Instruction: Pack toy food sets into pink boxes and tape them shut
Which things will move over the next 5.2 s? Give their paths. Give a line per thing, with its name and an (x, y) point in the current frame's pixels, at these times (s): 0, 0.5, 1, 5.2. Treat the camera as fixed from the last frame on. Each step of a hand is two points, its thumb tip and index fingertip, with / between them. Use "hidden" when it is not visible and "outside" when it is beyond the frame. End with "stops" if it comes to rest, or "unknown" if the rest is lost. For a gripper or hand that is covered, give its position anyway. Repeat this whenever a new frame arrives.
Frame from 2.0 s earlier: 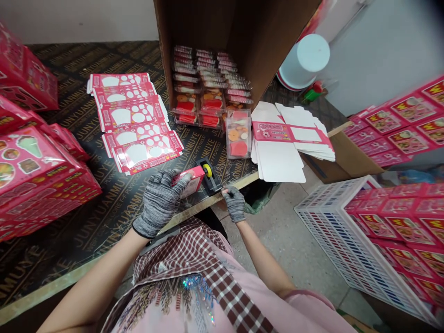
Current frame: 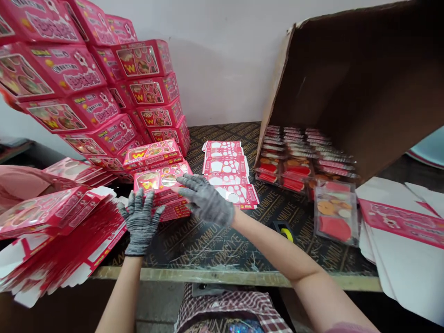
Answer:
pink toy food box: (234, 195) (230, 191) (226, 193) (257, 230)
clear tray of toy food: (336, 213) (336, 213) (336, 213) (259, 208)
left hand: (158, 204)/(149, 191) (233, 206)/(232, 193) (233, 200)/(229, 184) (245, 246)/(243, 231)

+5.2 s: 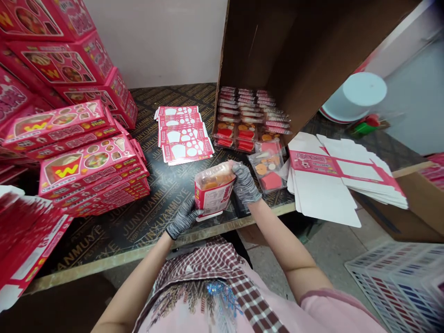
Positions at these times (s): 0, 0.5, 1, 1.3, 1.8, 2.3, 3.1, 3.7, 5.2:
pink toy food box: (214, 194) (208, 200) (205, 203) (207, 204) (222, 198) (224, 197) (223, 197) (225, 197) (210, 201)
clear tray of toy food: (216, 174) (209, 190) hidden hidden hidden hidden hidden hidden hidden
left hand: (205, 210)/(204, 197) (193, 190)/(196, 185) (197, 192)/(194, 188) (197, 203)/(197, 199) (212, 196)/(221, 189) (217, 196)/(224, 189) (216, 196)/(224, 189) (215, 200)/(222, 193) (198, 188)/(194, 183)
right hand: (229, 166)/(222, 169) (225, 178)/(219, 171) (218, 185)/(217, 187) (216, 198)/(212, 193) (252, 206)/(252, 206) (252, 210)/(251, 209) (254, 215)/(254, 220) (233, 199)/(220, 202) unknown

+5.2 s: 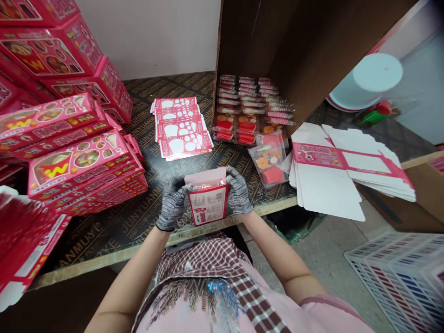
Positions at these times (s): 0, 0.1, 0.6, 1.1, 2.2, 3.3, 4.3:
pink toy food box: (207, 199) (209, 201) (209, 202) (223, 191) (225, 190) (226, 198) (56, 155)
left hand: (194, 186)/(191, 181) (196, 193)/(191, 189) (195, 198)/(196, 198) (209, 192)/(219, 185) (212, 193)/(222, 183) (222, 189)/(221, 186) (58, 178)/(57, 158)

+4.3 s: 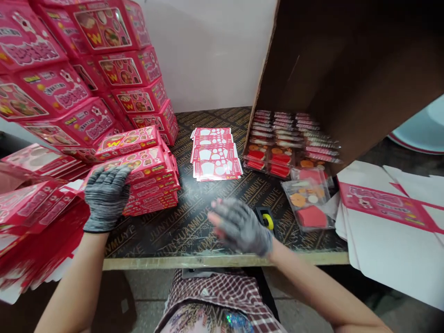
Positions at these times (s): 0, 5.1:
pink toy food box: (217, 167) (218, 229)
clear tray of toy food: (308, 205) (228, 183)
left hand: (128, 182)/(132, 169) (211, 233)/(217, 200)

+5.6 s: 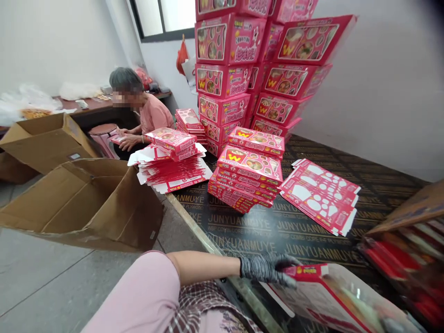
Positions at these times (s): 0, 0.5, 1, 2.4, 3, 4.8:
pink toy food box: (326, 298) (323, 284) (330, 291) (349, 311) (355, 318) (337, 304)
left hand: (305, 280)/(308, 271) (321, 262)/(316, 270) (335, 262)/(319, 255) (338, 293)/(359, 300) (337, 294)/(356, 298) (335, 275)/(326, 262)

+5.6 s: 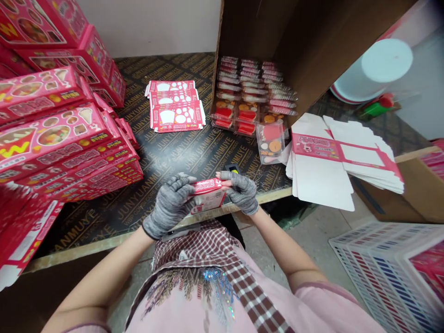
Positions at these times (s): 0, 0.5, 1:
pink toy food box: (208, 194) (210, 178) (214, 178)
left hand: (198, 199)/(197, 193) (200, 177)/(205, 172) (203, 178)/(207, 171)
right hand: (220, 187)/(218, 185) (239, 193)/(242, 195) (245, 199)/(246, 202)

